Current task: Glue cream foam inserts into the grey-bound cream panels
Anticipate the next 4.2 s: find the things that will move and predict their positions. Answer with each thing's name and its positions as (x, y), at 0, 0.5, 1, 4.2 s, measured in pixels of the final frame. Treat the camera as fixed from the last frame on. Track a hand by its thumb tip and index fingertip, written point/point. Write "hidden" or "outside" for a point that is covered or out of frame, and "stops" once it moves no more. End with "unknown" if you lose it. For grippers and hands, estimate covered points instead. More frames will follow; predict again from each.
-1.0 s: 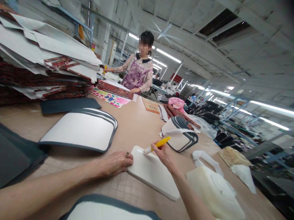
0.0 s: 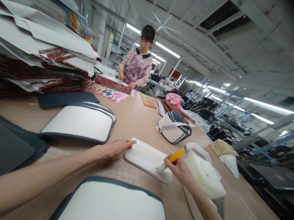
yellow-handled glue brush: (171, 159) (193, 159) (183, 164) outside
cream foam insert: (147, 160) (147, 160) (151, 154) outside
left hand: (125, 151)/(136, 144) (127, 153)/(126, 157) (128, 148)/(129, 150) outside
right hand: (164, 158)/(166, 163) (184, 155)/(184, 158) (174, 164)/(172, 152) outside/(171, 216)

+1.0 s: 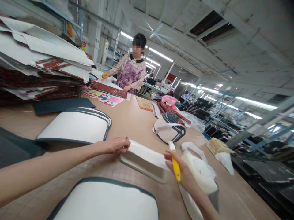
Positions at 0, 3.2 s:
yellow-handled glue brush: (175, 162) outside
cream foam insert: (146, 155) outside
left hand: (123, 150)/(124, 152) outside
right hand: (167, 163)/(165, 151) outside/(163, 211)

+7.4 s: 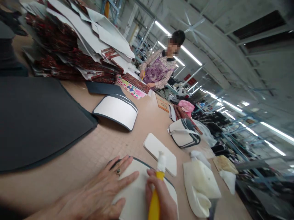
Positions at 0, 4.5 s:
yellow-handled glue brush: (157, 186) outside
cream foam insert: (138, 193) outside
grey-bound cream panel: (117, 112) (181, 154)
left hand: (115, 199)/(139, 174) (216, 151)/(192, 124)
right hand: (151, 185)/(145, 179) outside

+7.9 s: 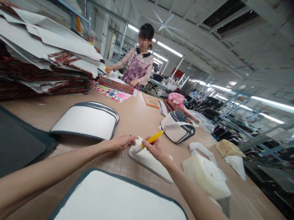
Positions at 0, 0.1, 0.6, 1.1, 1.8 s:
yellow-handled glue brush: (149, 141) (147, 142) (180, 160) (179, 146) (175, 165)
left hand: (130, 144)/(139, 141) (130, 144)/(138, 142) (131, 154)/(131, 152) (130, 154)/(132, 151) unknown
right hand: (144, 141)/(144, 145) (142, 142)/(142, 146) (176, 162)/(178, 167) (171, 145)/(175, 150) (170, 167)/(165, 159)

